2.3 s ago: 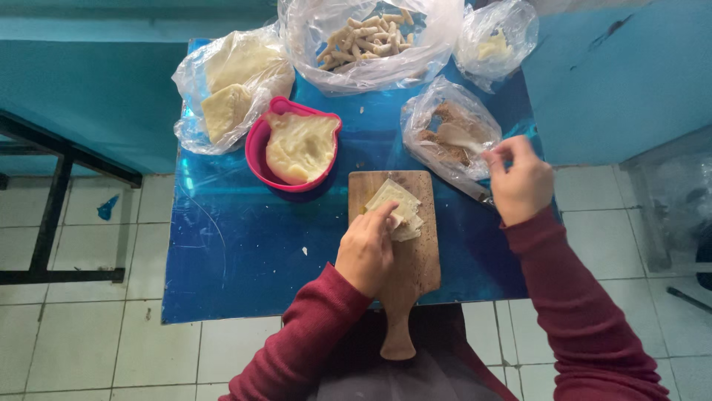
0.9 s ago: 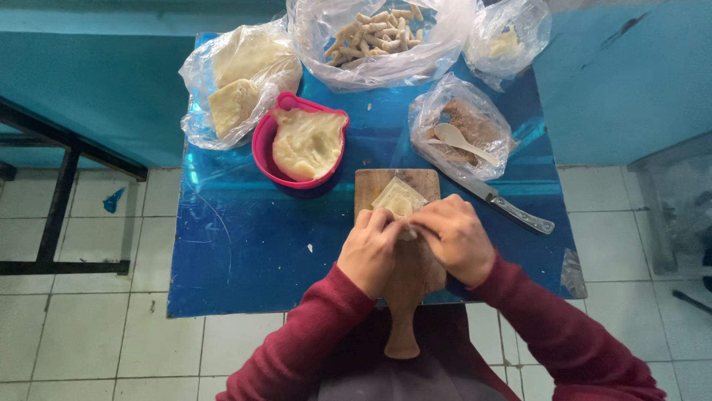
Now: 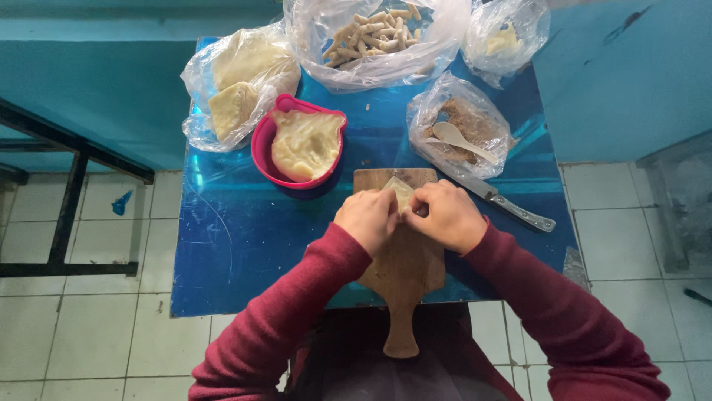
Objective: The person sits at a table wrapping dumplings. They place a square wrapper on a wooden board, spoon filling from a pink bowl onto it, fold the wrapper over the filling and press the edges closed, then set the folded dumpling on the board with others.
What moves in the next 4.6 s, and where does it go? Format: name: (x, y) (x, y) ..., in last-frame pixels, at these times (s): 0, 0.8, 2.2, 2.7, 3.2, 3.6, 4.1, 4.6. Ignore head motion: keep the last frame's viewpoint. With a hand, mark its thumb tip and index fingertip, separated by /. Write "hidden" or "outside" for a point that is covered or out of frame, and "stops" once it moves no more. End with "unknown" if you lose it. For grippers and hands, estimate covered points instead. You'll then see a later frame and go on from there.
right hand: (407, 218)/(415, 212) (413, 212)/(408, 209) (416, 221)/(407, 209) (412, 212)/(408, 205) stops

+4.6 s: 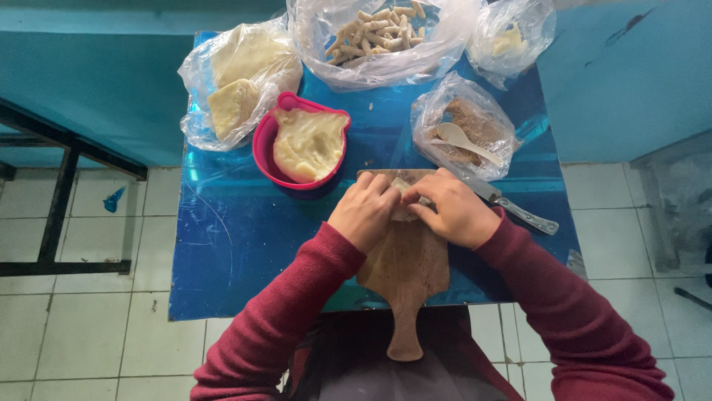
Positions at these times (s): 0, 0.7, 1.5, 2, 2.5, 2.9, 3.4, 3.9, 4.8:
white plastic spoon: (461, 139) (461, 139) (461, 139) (461, 139) (461, 139) (456, 143) (457, 142) (483, 134) (416, 203)
thin pale dumpling wrapper: (400, 192) (399, 192) (393, 194) (419, 160) hidden hidden hidden hidden hidden
left hand: (387, 208)/(391, 201) (384, 205)/(389, 198) (390, 207)/(388, 181) (398, 207)/(398, 196) (403, 219)/(409, 213) (385, 204)/(364, 206) (384, 213)/(373, 208) (386, 213)/(378, 209) (386, 209)/(377, 203)
right hand: (414, 211)/(408, 201) (415, 202)/(408, 196) (405, 200)/(403, 194) (429, 167)/(426, 166) (459, 87)/(458, 76) (479, 161)/(492, 156) (485, 144)/(482, 138) (516, 142)/(509, 140) (470, 221)/(447, 209)

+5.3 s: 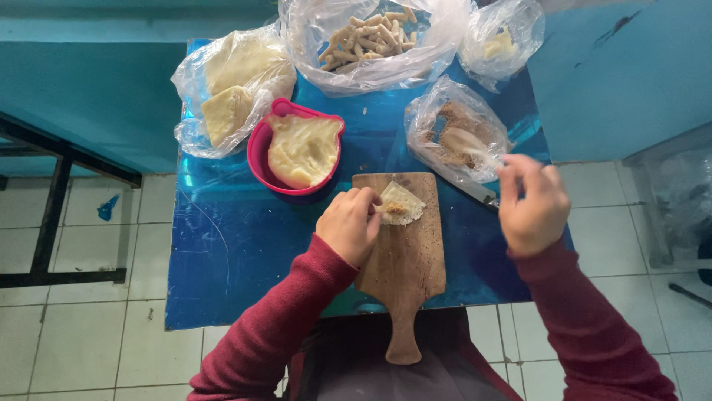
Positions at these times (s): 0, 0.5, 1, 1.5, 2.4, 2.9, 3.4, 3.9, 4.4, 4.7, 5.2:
white plastic spoon: (471, 146) (450, 146) stops
thin pale dumpling wrapper: (400, 205) (405, 205) (402, 205) (399, 196) (399, 194) stops
left hand: (378, 214)/(375, 205) (392, 216)/(395, 200) (395, 212)/(401, 198) (390, 218)/(396, 211) (394, 213)/(394, 206) (383, 214)/(391, 206) (386, 207)/(389, 202) (384, 203)/(383, 201) (379, 216)/(386, 206) (381, 212)/(386, 202) (381, 207)/(388, 195)
right hand: (500, 172)/(504, 163) (421, 214)/(429, 212) (417, 212)/(419, 203) (415, 208)/(416, 193) (410, 208)/(412, 206) (410, 207)/(407, 205) (409, 206)/(406, 202) (406, 210)/(398, 199) (408, 206)/(405, 199) stops

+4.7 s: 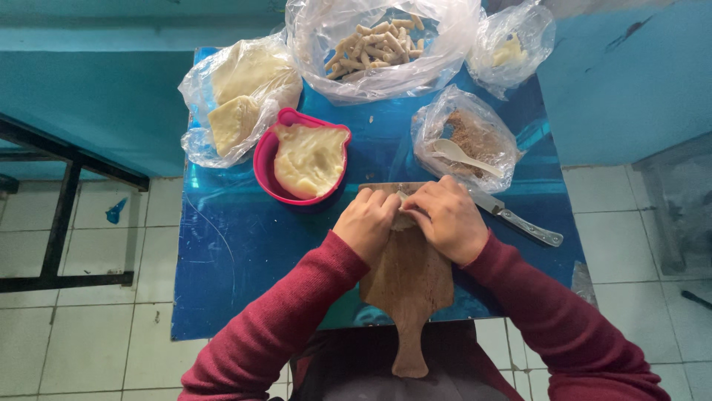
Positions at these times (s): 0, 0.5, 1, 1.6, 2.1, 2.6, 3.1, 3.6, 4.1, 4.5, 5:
white plastic spoon: (457, 155) (457, 155) (457, 155) (457, 155) (457, 154) (457, 153) (467, 142) (469, 148) (419, 237) (403, 258) (437, 221)
thin pale dumpling wrapper: hidden (404, 217) (404, 217) (404, 217) (404, 217) (413, 209) (398, 235) (399, 252) (391, 254) stops
left hand: (387, 219)/(392, 209) (387, 214)/(394, 202) (386, 210)/(396, 193) (394, 213)/(384, 197) (398, 218)/(387, 211) (405, 210)/(406, 189) (387, 233)/(386, 204) (382, 239)/(376, 203) (376, 256)/(361, 215) (370, 266)/(355, 220) (372, 264)/(356, 223)
right hand: (411, 212)/(408, 209) (412, 209)/(410, 206) (418, 203)/(407, 199) (408, 200)/(406, 191) (395, 88)/(407, 79) (476, 169)/(488, 164) (479, 152)/(484, 146) (499, 144)/(492, 143) (460, 238)/(451, 234) (464, 271)/(438, 258) (492, 241)/(477, 243)

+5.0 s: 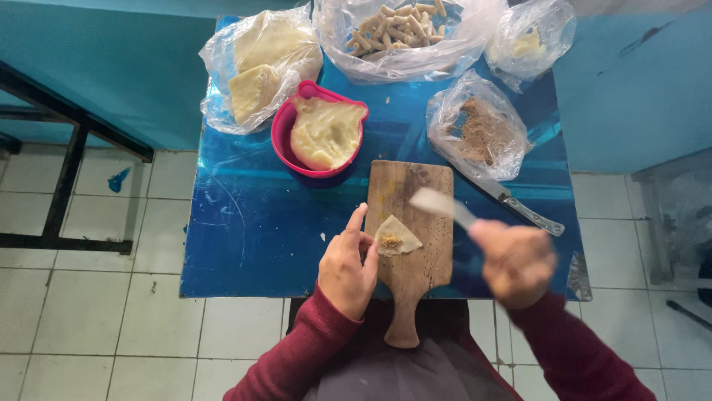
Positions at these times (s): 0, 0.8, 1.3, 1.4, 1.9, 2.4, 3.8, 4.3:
white plastic spoon: (443, 206) (467, 143) stops
left hand: (375, 246)/(362, 204) (386, 249)/(390, 207) (387, 250)/(390, 214) (387, 250)/(390, 216) (383, 249)/(387, 231) (382, 261)/(388, 246) (376, 244)/(380, 240) (379, 240)/(383, 233)
right hand: (493, 231)/(479, 232) (408, 244)/(413, 240) (410, 248)/(413, 239) (408, 250)/(413, 235) (400, 247)/(403, 231) (405, 259)/(395, 242) (397, 242)/(401, 239) (398, 240)/(398, 234)

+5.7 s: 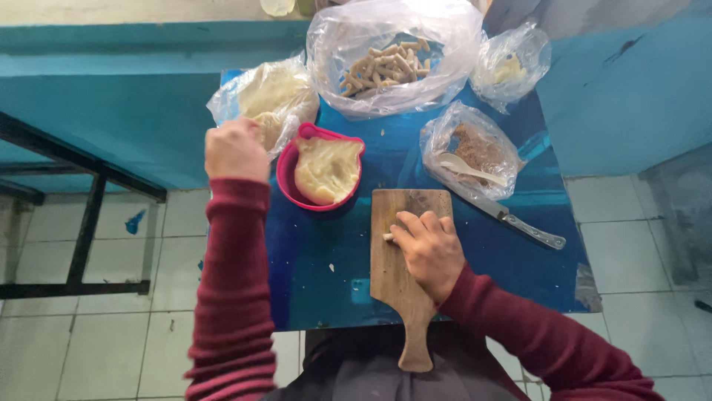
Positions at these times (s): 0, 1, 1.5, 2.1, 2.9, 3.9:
thick stack of wrappers: (264, 128) (355, 145) (411, 211) (401, 215) (248, 146) (248, 146)
thin bunch of yellowish wrappers: hidden hidden hidden (411, 203) (403, 218) (416, 214)
left hand: (256, 123)/(258, 118) (363, 163)/(353, 145) (393, 203)/(410, 186) (391, 200)/(409, 184) (295, 131)/(298, 121) (403, 207)/(413, 209)
right hand: (402, 242)/(393, 229) (412, 190)/(417, 165) (428, 204)/(417, 191) (418, 214)/(419, 207) (423, 211)/(427, 200) (418, 209)/(418, 194)

